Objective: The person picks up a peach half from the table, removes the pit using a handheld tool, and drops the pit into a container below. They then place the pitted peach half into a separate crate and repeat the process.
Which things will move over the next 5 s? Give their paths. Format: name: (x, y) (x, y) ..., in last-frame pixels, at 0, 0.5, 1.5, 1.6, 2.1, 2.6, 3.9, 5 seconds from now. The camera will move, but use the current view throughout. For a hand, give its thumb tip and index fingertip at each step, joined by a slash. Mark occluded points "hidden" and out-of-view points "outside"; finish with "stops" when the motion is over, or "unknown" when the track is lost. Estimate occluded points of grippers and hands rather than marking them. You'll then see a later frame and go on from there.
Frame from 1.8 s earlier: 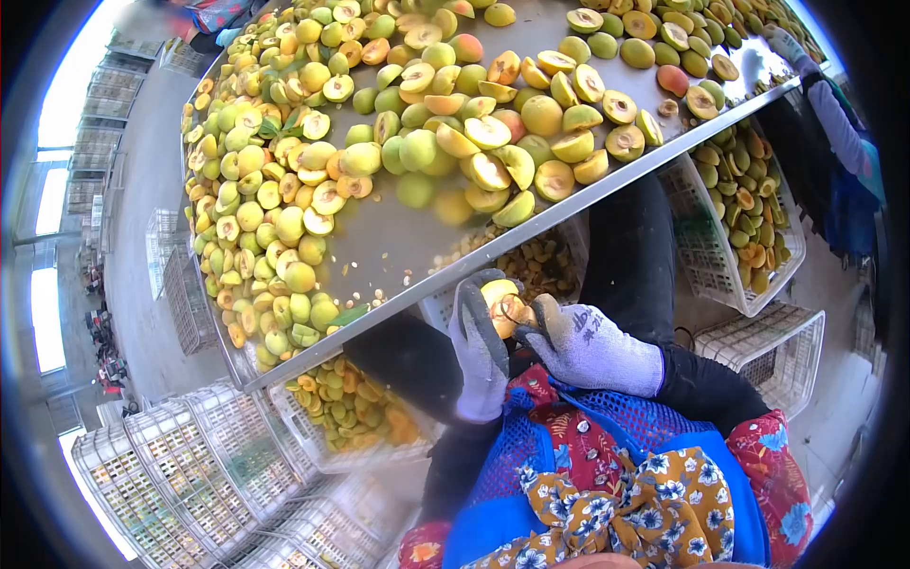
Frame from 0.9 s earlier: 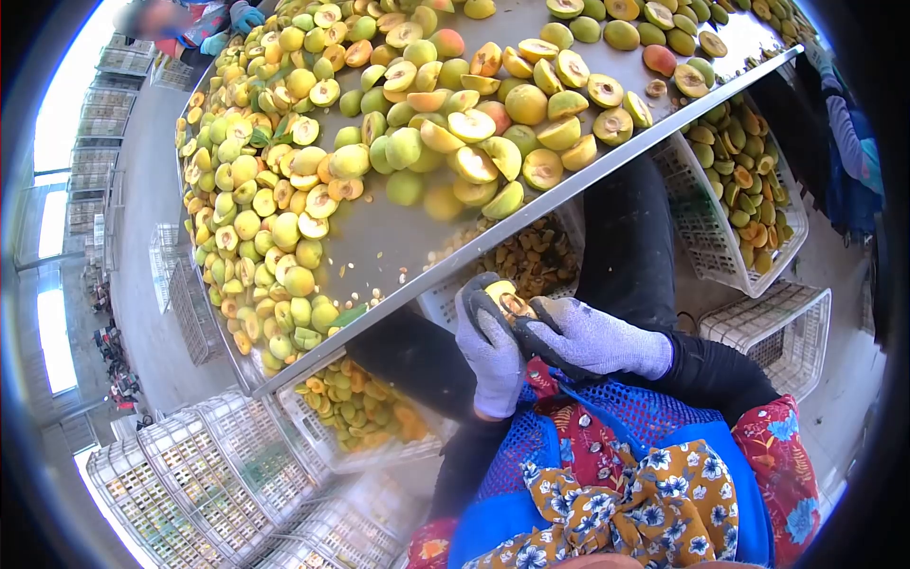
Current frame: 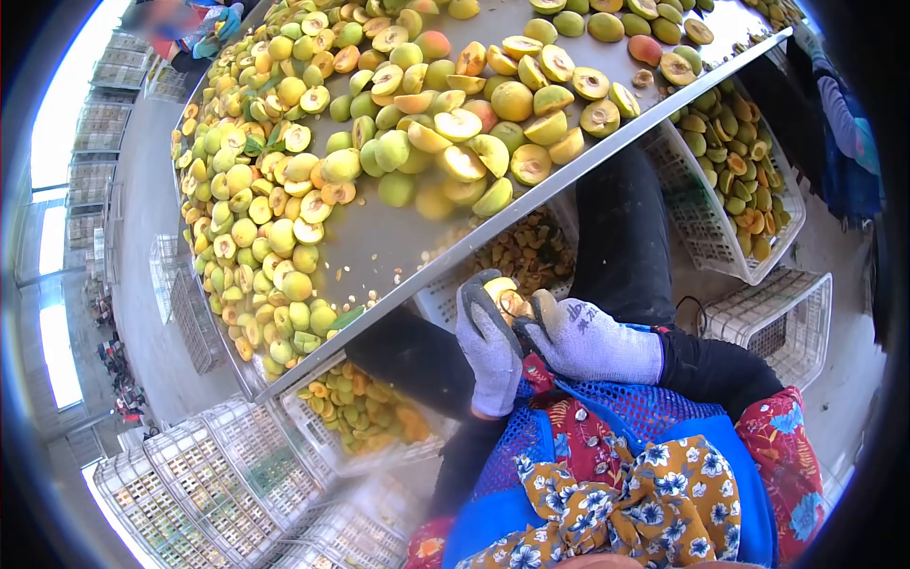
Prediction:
wooden-handled pitting tool: (523, 310) (527, 310) (566, 356) (559, 352) (536, 307) (495, 294) (522, 346) (533, 334)
yellow peach half: (503, 296) (508, 295) (527, 327) (523, 321) hidden hidden hidden hidden
pale yellow peach half: (307, 230) (307, 230) (307, 230) (307, 230) (307, 230) (360, 271) (485, 299) (496, 307)
left hand: (472, 293)/(492, 278) (476, 291)/(496, 276) (496, 314)/(534, 303) (489, 306)/(529, 294) (293, 312)/(275, 318) (347, 276)/(350, 258) (463, 299)/(470, 284) (465, 300)/(490, 287)
right hand: (527, 334)/(544, 317) (531, 338)/(547, 317) (546, 326)/(558, 366) (543, 321)/(553, 359) (518, 281)/(506, 310) (500, 322)/(501, 310) (489, 329)/(506, 357) (516, 308)/(511, 340)

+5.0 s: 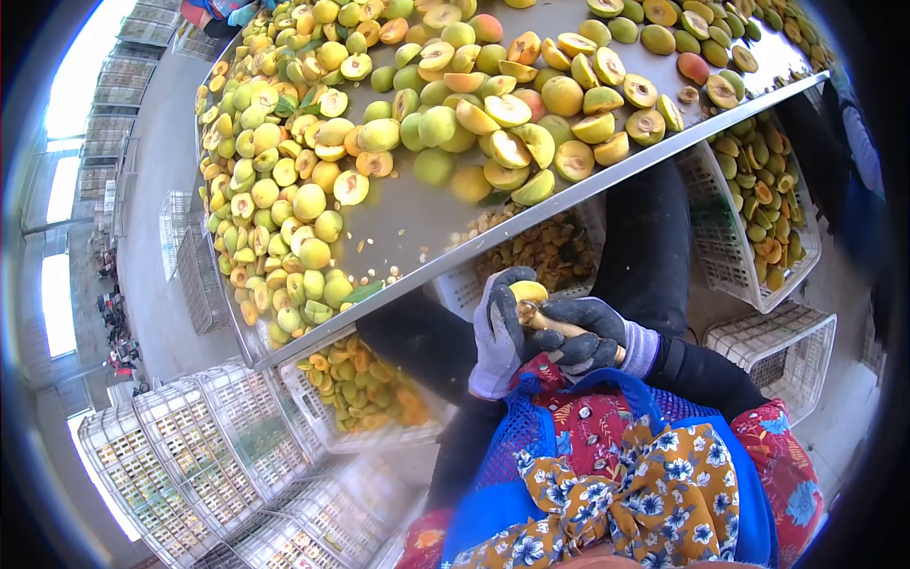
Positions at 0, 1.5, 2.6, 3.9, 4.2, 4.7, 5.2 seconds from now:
wooden-handled pitting tool: (563, 329) (529, 304) (575, 341) (556, 257) (569, 273) (551, 306) (550, 315)
yellow peach half: (351, 186) (501, 301) (541, 303) hidden hidden hidden hidden
orange-yellow peach half: (374, 162) (374, 162) (374, 162) (497, 266) (528, 289) (529, 303) (530, 300)
left hand: (500, 286)/(523, 277) (469, 281)/(501, 273) (521, 294)/(536, 283) (494, 261)/(492, 244) (523, 280)/(519, 265) (495, 284)/(524, 275) (514, 298)/(516, 282)
right hand: (549, 301)/(542, 332) (533, 328)/(552, 307) (564, 310)/(562, 343) (538, 285)/(540, 268) (548, 296)/(555, 279) (553, 324)/(568, 309) (543, 324)/(546, 337)

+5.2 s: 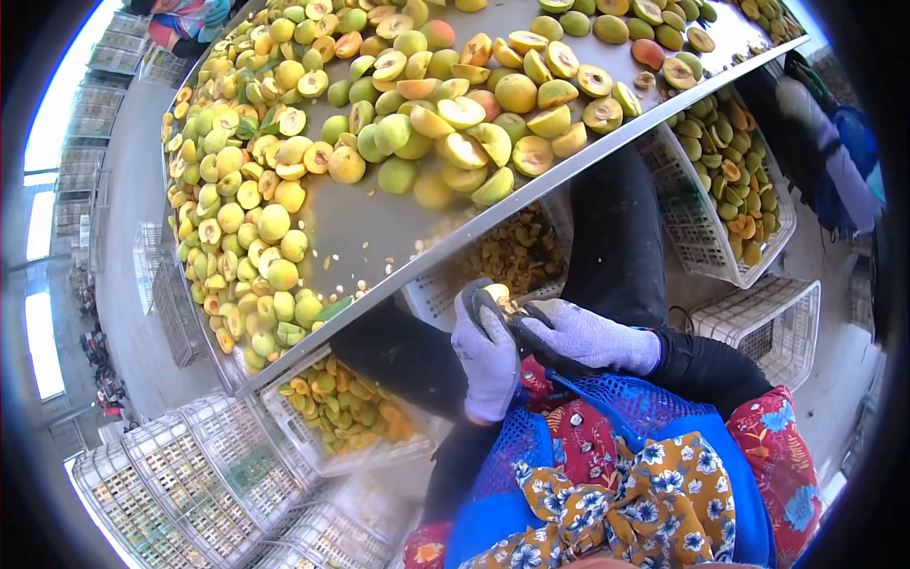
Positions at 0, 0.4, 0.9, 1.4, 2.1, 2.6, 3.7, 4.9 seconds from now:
wooden-handled pitting tool: (520, 313) (550, 337) (563, 344) (541, 351) (560, 304) (520, 296) (572, 362) (551, 337)
orange-yellow peach half: (496, 299) (509, 301) (523, 317) (495, 320) hidden hidden hidden hidden
green peach half: (397, 175) (397, 175) (397, 175) (397, 175) (395, 173) (471, 280) (531, 329) (334, 387)
left hand: (481, 299)/(483, 283) (481, 294)/(502, 282) (502, 314)/(515, 291) (461, 316)/(490, 295) (407, 187)/(388, 163) (412, 269)/(462, 252) (513, 327)/(532, 311) (341, 387)/(318, 390)
right hand: (514, 323)/(519, 337) (531, 304)/(528, 339) (543, 318)/(524, 337) (528, 325)/(508, 355) (539, 279)/(529, 307) (530, 319)/(538, 298) (559, 337)/(564, 366) (536, 311)/(525, 334)

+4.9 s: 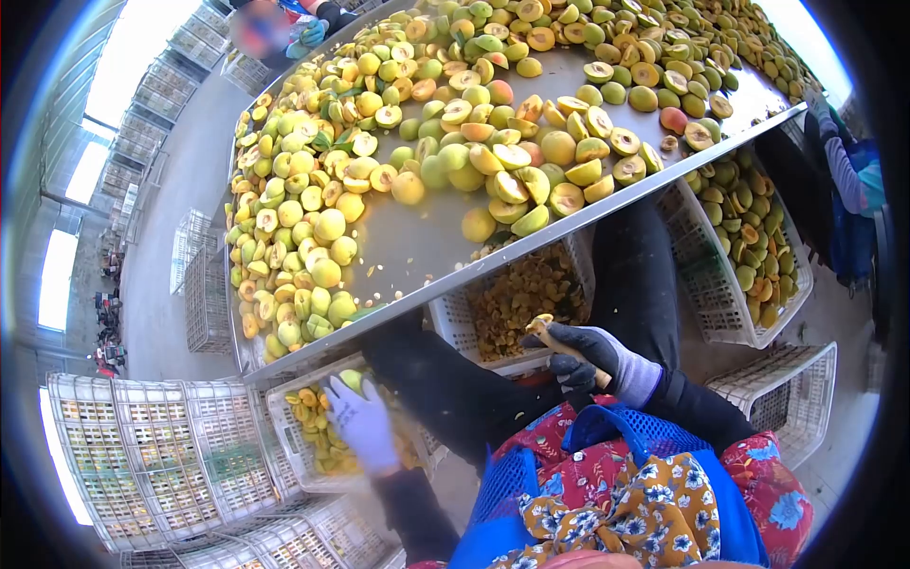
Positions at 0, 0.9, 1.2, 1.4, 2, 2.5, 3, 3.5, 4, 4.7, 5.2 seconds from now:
wooden-handled pitting tool: (567, 351) (545, 337) (550, 348) (547, 354) (552, 350) (577, 367) (589, 360) (573, 348) (592, 305) (589, 259) (565, 288)
golden peach half: (478, 223) (508, 313) (526, 339) (529, 345) (536, 342) (542, 337) (557, 336) (516, 332) hidden hidden hidden
round yellow peach half: (408, 188) (408, 188) (408, 188) (408, 188) (408, 188) (408, 188) (408, 188) (408, 188) (408, 188) (521, 226) (543, 278)
left hand: (357, 379)/(333, 378) (473, 301)/(495, 280) (504, 328)/(526, 312) (522, 332)/(531, 320) (513, 326)/(531, 315) (521, 322)/(546, 316) (545, 318)/(564, 318) (484, 304)/(509, 304) (400, 226)/(369, 211) (482, 209)/(518, 206) (515, 258)/(536, 253)
right hand: (555, 326)/(543, 346) (550, 359)/(558, 343) (552, 368)/(565, 353) (547, 373)/(557, 358) (553, 366)/(560, 355) (565, 340)/(564, 375) (578, 333)/(579, 363) (562, 321)/(565, 357) (563, 289)/(551, 313) (594, 275)/(596, 271) (568, 307)/(584, 293)

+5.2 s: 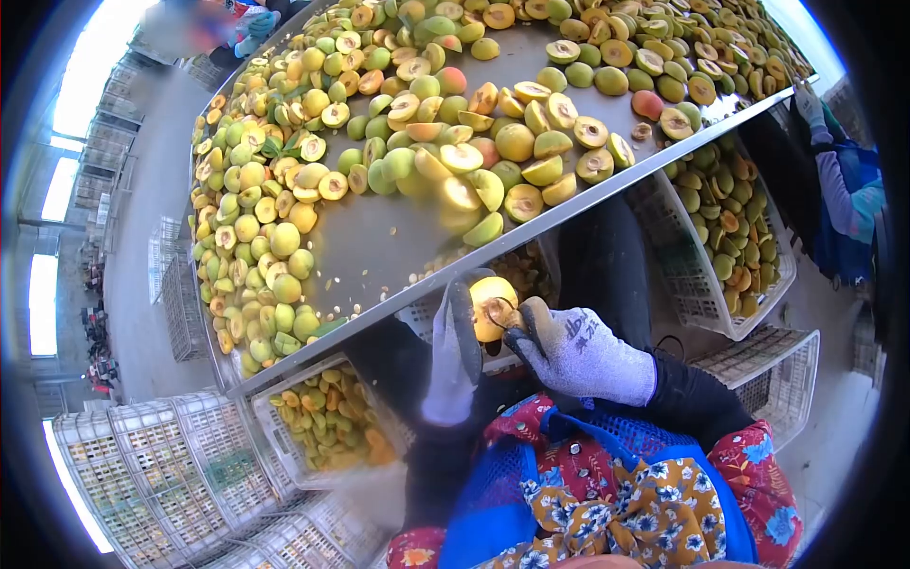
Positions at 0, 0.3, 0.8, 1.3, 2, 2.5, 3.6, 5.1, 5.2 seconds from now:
wooden-handled pitting tool: (513, 320) (518, 335) (535, 342) (532, 341) (527, 337) (553, 329) (542, 376) (481, 320) (486, 326)
round yellow peach half: (491, 307) (502, 324) (519, 320) (519, 322) (512, 331) (535, 315) (509, 347) hidden hidden
light green peach half: (398, 165) (398, 165) (398, 165) (398, 165) (398, 165) (398, 165) (398, 165) (456, 309) (451, 312)
left hand: (458, 290)/(484, 277) (489, 308)/(490, 297) (496, 306)/(507, 300) (500, 313)/(506, 305) (503, 329)/(495, 305) (530, 321)/(517, 288) (480, 341)/(502, 324) (405, 296)/(452, 284) (403, 304)/(443, 285)
right hand: (516, 341)/(534, 324) (521, 353)/(539, 335) (527, 348)/(537, 362) (525, 350)/(537, 352) (528, 359)/(544, 343) (557, 330)/(544, 374) (524, 351)/(528, 385) (489, 344)/(503, 328) (493, 346)/(507, 330)

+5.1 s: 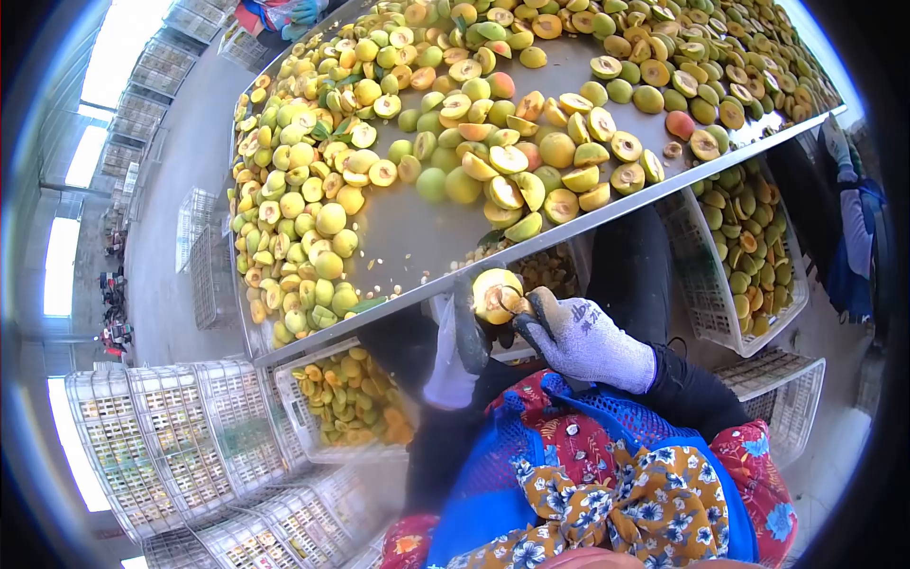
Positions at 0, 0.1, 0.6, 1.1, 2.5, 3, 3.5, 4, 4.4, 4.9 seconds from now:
wooden-handled pitting tool: (520, 304) (524, 310) (506, 305) (495, 305) (528, 322) (526, 269) (496, 296) (502, 306) (530, 313) (522, 306)
yellow-green peach half: (462, 185) (462, 185) (462, 185) (462, 185) (462, 185) (445, 233) (482, 292) (493, 292) (488, 291) hidden
left hand: (456, 278)/(496, 272) (453, 285)/(488, 272) (469, 280)/(490, 266) (462, 268)/(487, 262) (353, 275)/(327, 260) (419, 233)/(447, 208) (476, 278)/(477, 264) (465, 273)/(490, 273) (478, 281)/(483, 271) (344, 292)/(318, 291)
right hand: (526, 326)/(538, 313) (529, 328)/(541, 315) (505, 328)/(517, 316) (490, 301)/(495, 326) (512, 300)/(505, 320) (527, 280)/(527, 286) (497, 316)/(515, 297) (493, 310)/(496, 327) (523, 285)/(522, 317) (517, 310)/(523, 330)

